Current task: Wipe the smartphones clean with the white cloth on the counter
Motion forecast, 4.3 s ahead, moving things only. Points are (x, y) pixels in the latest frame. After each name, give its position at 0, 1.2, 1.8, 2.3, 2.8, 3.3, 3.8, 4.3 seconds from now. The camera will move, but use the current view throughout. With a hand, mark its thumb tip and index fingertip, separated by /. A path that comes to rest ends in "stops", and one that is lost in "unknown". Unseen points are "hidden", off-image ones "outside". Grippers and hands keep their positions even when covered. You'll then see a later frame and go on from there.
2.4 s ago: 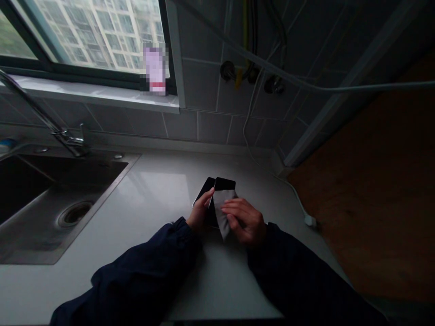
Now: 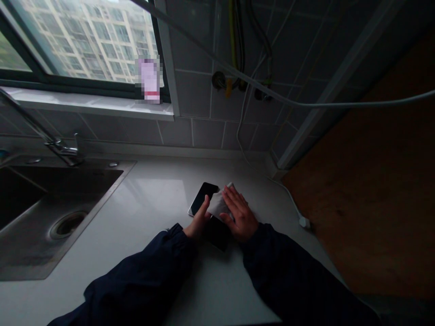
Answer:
white cloth: (224, 201) (223, 204) (223, 203) (218, 213) (219, 208) (219, 212) (218, 213) (222, 203)
right hand: (220, 215)/(221, 192) (219, 218)/(217, 197) (222, 212)/(221, 193) (215, 229)/(211, 206) (220, 223)/(214, 200) (218, 227)/(211, 205) (217, 223)/(210, 205) (223, 210)/(220, 194)

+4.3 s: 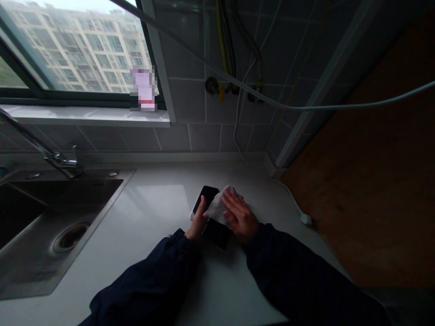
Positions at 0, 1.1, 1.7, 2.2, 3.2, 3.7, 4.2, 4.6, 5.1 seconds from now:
large black smartphone: (221, 222) (216, 216) (222, 220) (222, 224) (220, 217) (214, 208) (219, 216) (222, 222) (222, 221)
white cloth: (222, 206) (212, 221) (217, 218) (223, 206) (223, 207) (216, 215) (222, 205) stops
left hand: (206, 197)/(229, 199) (195, 194)/(221, 196) (203, 198)/(224, 199) (205, 198)/(223, 197) (206, 195)/(220, 190) (196, 194)/(215, 190) unknown
right hand: (224, 213)/(221, 197) (224, 248)/(209, 232) (215, 236)/(208, 212) (221, 221)/(218, 199) (225, 214)/(219, 200) (223, 228)/(214, 223) (225, 213)/(220, 194) unknown

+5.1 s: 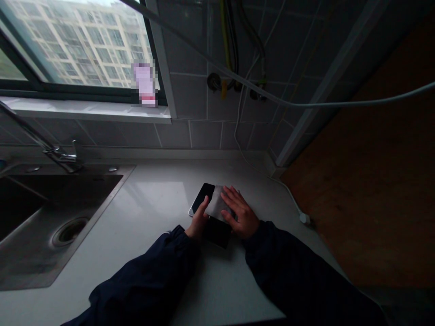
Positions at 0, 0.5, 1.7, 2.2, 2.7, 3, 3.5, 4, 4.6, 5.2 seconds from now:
white cloth: (223, 203) (219, 204) (219, 206) (218, 199) (217, 202) (217, 209) (216, 210) (215, 210) (216, 208) (220, 204)
left hand: (209, 197)/(223, 196) (201, 191)/(224, 190) (209, 193)/(227, 195) (216, 207)/(229, 199) (210, 201)/(226, 197) (206, 197)/(229, 199) (205, 197)/(224, 199) stops
right hand: (223, 212)/(220, 193) (223, 210)/(218, 195) (221, 218)/(215, 202) (220, 225)/(214, 200) (224, 227)/(213, 202) (222, 237)/(209, 209) (220, 241)/(207, 215) (219, 234)/(208, 215) (217, 237)/(209, 210) (220, 226)/(213, 202)

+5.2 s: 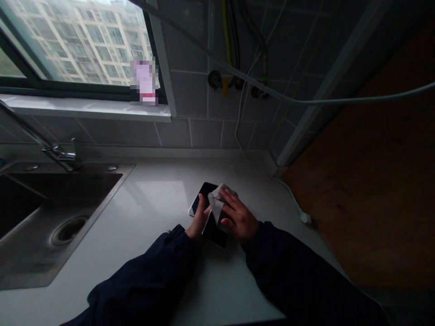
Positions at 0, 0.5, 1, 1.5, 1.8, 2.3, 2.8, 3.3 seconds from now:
white cloth: (220, 203) (213, 218) (217, 207) (214, 218) (216, 207) (214, 217) (215, 211) (220, 203)
right hand: (221, 225)/(213, 201) (213, 254)/(203, 223) (218, 227)/(210, 209) (219, 240)/(206, 222) (222, 227)/(211, 211) (219, 242)/(206, 220) (219, 235)/(208, 217) (220, 217)/(215, 208)

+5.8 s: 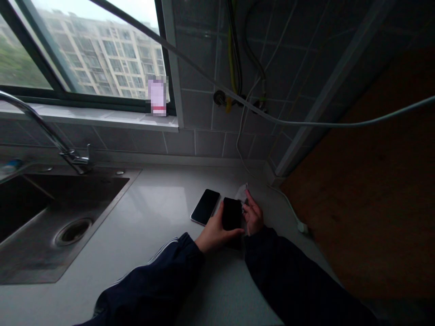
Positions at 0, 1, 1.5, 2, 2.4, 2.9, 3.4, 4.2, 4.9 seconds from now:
small smartphone with light edges: (205, 206) (205, 206) (205, 206) (206, 206) (206, 206) (208, 202) (219, 209) (223, 216) (223, 212)
white cloth: (243, 195) (238, 194) (239, 195) (248, 191) (246, 192) (242, 192) (243, 191) (229, 197) (223, 204)
left hand: (243, 230)/(224, 200) (228, 206)/(226, 200) (228, 210)/(226, 202) (211, 212)/(197, 189) (211, 212)/(195, 186) (216, 201)/(212, 194) (211, 195)/(220, 193) (217, 198)/(225, 193) (212, 196)/(227, 198)
right hand: (243, 204)/(246, 188) (238, 202)/(235, 190) (237, 200)/(236, 190) (244, 198)/(248, 186) (242, 198)/(246, 186) (241, 199)/(243, 186) (243, 198)/(245, 186) (226, 213)/(231, 191) (219, 224)/(217, 201)

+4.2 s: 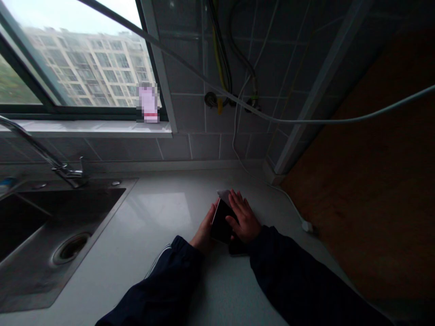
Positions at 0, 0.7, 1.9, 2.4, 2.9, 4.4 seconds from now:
white cloth: (228, 200) (222, 208) (223, 204) (220, 214) (219, 215) (226, 203)
right hand: (226, 217)/(230, 194) (219, 230)/(216, 205) (222, 224)/(220, 202) (217, 237)/(211, 214) (217, 237)/(212, 214) (229, 216)/(226, 197)

